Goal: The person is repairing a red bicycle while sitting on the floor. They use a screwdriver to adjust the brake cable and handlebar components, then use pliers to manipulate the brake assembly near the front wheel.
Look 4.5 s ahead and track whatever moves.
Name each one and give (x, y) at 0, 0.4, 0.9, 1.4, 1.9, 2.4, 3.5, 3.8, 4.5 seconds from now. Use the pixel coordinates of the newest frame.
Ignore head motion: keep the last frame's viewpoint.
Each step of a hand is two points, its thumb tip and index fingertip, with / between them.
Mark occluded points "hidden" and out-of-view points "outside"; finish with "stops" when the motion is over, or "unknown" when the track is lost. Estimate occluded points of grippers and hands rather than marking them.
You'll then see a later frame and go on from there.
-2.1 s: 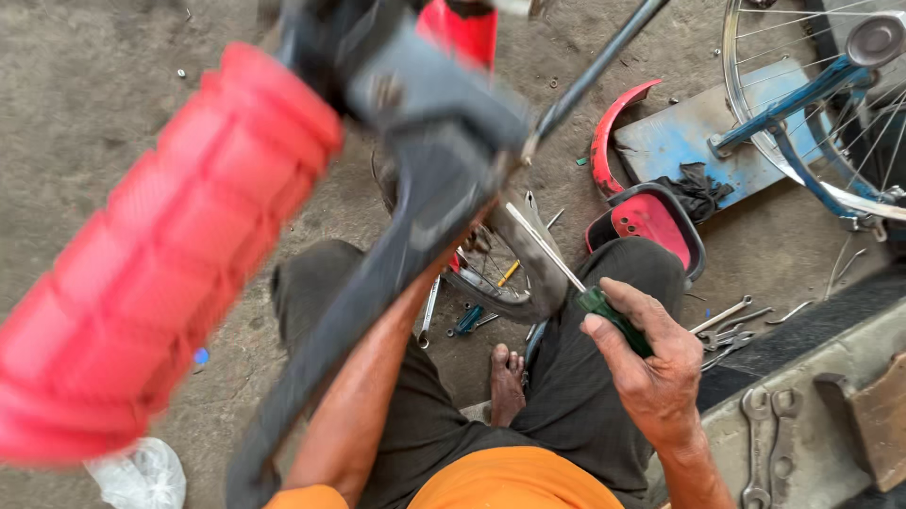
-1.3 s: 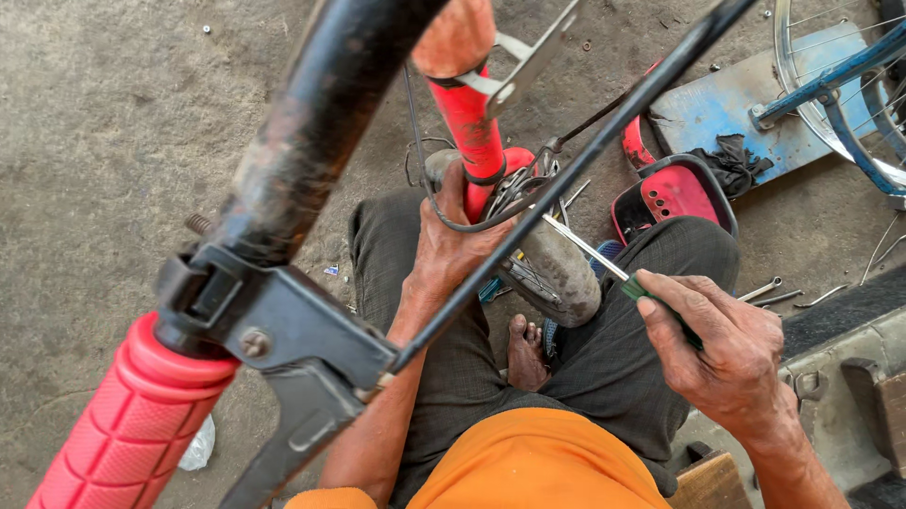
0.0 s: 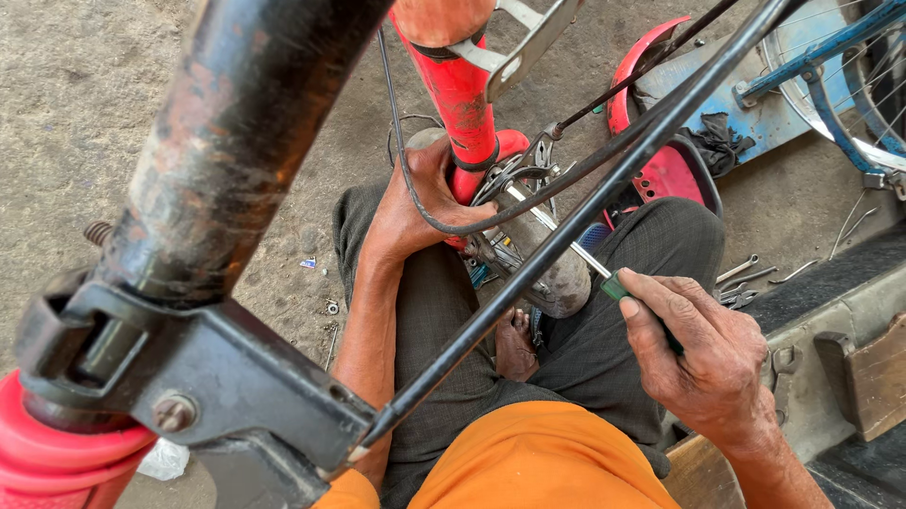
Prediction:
red bicycle: (462, 106) (476, 103) (462, 101) (488, 98) (477, 100) (471, 115) (474, 119) (466, 115) (479, 114)
green-handled screwdriver: (609, 277) (622, 261) (624, 247) (601, 230) (603, 232) (599, 254) (610, 159) (604, 140) (592, 217)
left hand: (494, 207)/(494, 143) (499, 205)/(508, 133) (499, 209)/(485, 134) (499, 207)/(487, 142) (505, 204)/(484, 139) (492, 220)/(448, 190) (496, 263)/(471, 221) (498, 269)/(477, 224) (489, 212)/(442, 170)
right hand: (630, 302)/(633, 270) (655, 286)/(629, 259) (641, 277)/(639, 235) (643, 280)/(632, 241) (637, 278)/(639, 243) (627, 301)/(632, 270) (654, 179)/(631, 138) (637, 152)/(624, 113) (631, 271)/(611, 200)

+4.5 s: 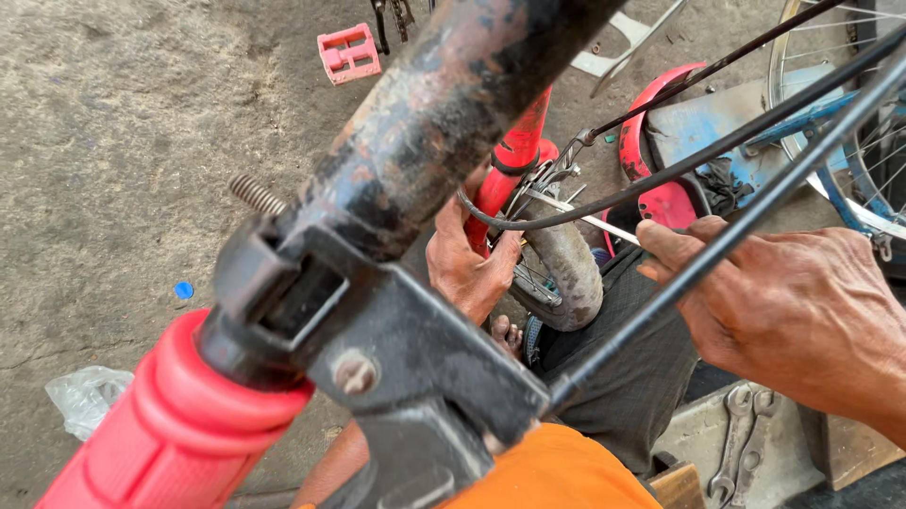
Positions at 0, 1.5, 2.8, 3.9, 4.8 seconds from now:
red bicycle: (524, 130) (537, 104) (540, 91) (566, 90) (605, 48)
green-handled screwdriver: (630, 238) (664, 266) (658, 264) (668, 246) (678, 238)
left hand: (521, 225)/(480, 180) (549, 200)/(545, 144) (553, 196)/(549, 129) (542, 186)/(531, 144) (538, 134)/(540, 135)
right hand: (664, 291)/(651, 222) (692, 312)/(680, 283) (679, 280)/(666, 255) (689, 287)/(702, 255) (723, 293)/(707, 260)

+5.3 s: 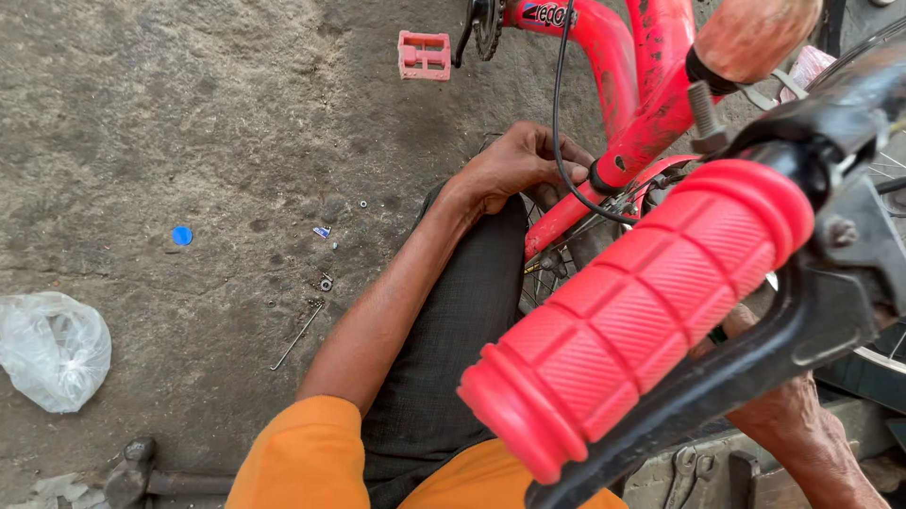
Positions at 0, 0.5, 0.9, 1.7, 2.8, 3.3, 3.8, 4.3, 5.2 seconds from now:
red bicycle: (654, 124) (686, 120) (682, 108) (694, 112) (661, 75) (637, 76) (625, 119) (651, 119) (660, 108)
green-handled screwdriver: (665, 258) (664, 234) (668, 233) (704, 266) (669, 243) (693, 269) (679, 278) (691, 277) (670, 275)
left hand: (584, 172)/(589, 167) (614, 145)/(600, 161) (610, 148)/(602, 165) (602, 152)/(605, 172) (588, 146)/(587, 153) (553, 202)/(546, 192) (615, 228)/(598, 199) (615, 215)/(602, 171) (602, 227)/(571, 201)
right hand: (706, 353)/(700, 328) (733, 342)/(730, 330) (752, 310)/(751, 308) (765, 319)/(771, 312) (706, 300)/(722, 285) (702, 305)/(707, 275) (691, 316)/(704, 286) (702, 307)/(709, 281) (689, 320)/(700, 314)

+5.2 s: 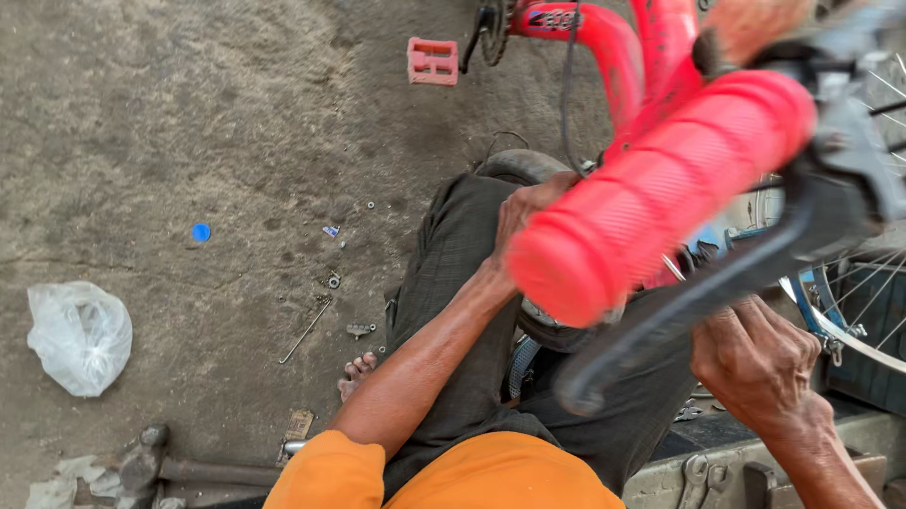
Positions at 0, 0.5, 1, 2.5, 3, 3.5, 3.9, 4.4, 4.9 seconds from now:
red bicycle: (662, 106) (695, 100) (728, 95) (635, 107) (744, 175) (663, 153) (690, 160) (749, 214) (674, 169)
green-handled screwdriver: (677, 271) (705, 291) (709, 270) (623, 270) (588, 306) (672, 357) (883, 344) outside outside
left hand: (606, 222)/(578, 197) (625, 214)/(604, 182) (647, 206)/(617, 166) (678, 293)/(704, 275) outside outside outside outside outside
right hand: (696, 316)/(706, 310) (727, 282)/(727, 276) (708, 293)/(718, 276) (616, 281)/(609, 281) (574, 333)/(563, 322) (700, 323)/(698, 322) outside outside outside

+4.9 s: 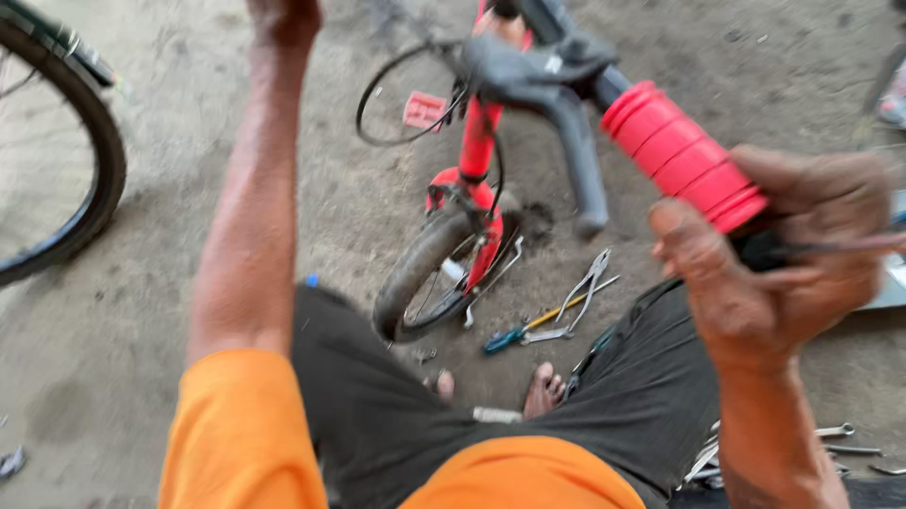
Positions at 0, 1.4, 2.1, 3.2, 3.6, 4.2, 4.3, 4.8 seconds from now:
red bicycle: (478, 139) (438, 136) (437, 127) (445, 129) (449, 135) (446, 162) (445, 169) (454, 133)
green-handled screwdriver: (786, 252) (598, 112) (525, 135) (540, 155) (530, 141) (659, 217) (644, 224) (566, 260)
left hand: (279, 2)/(290, 5) (460, 252)/(413, 194) (440, 260)/(393, 208) (430, 264)/(368, 211) (433, 264)/(369, 208) (447, 259)/(391, 189) (449, 260)/(392, 186) (457, 261)/(416, 175)
right hand: (688, 211)/(755, 174) (539, 148)/(526, 136) (473, 156)/(461, 155) (490, 164)/(477, 147) (483, 169)/(474, 161) (571, 265)/(572, 261) (562, 278)/(557, 273) (545, 337)/(538, 325)

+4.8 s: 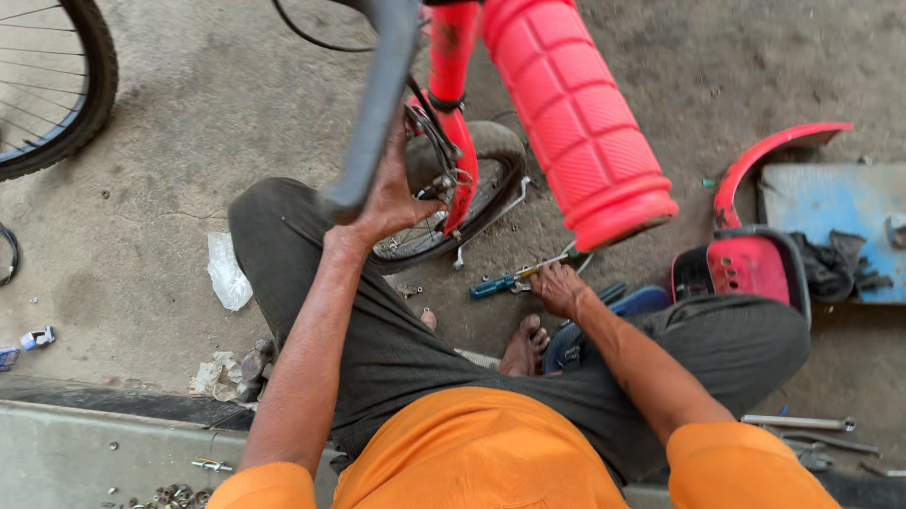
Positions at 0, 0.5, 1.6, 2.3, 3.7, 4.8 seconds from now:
red bicycle: (453, 49) (438, 31) (449, 21) (457, 21) (450, 19) (460, 15)
small silver wrench: (522, 287) (532, 266) (508, 107) (480, 107) (489, 96) (503, 91)
left hand: (442, 206)/(398, 100) (428, 198)/(385, 108) (430, 191)/(395, 109) (433, 194)/(399, 108) (435, 193)/(398, 108) (437, 187)/(408, 116)
right hand: (546, 290)/(541, 277) (552, 272)/(543, 251) (529, 128)/(528, 108) (499, 130)/(493, 116) (503, 110)/(500, 99) (521, 111)/(520, 102)

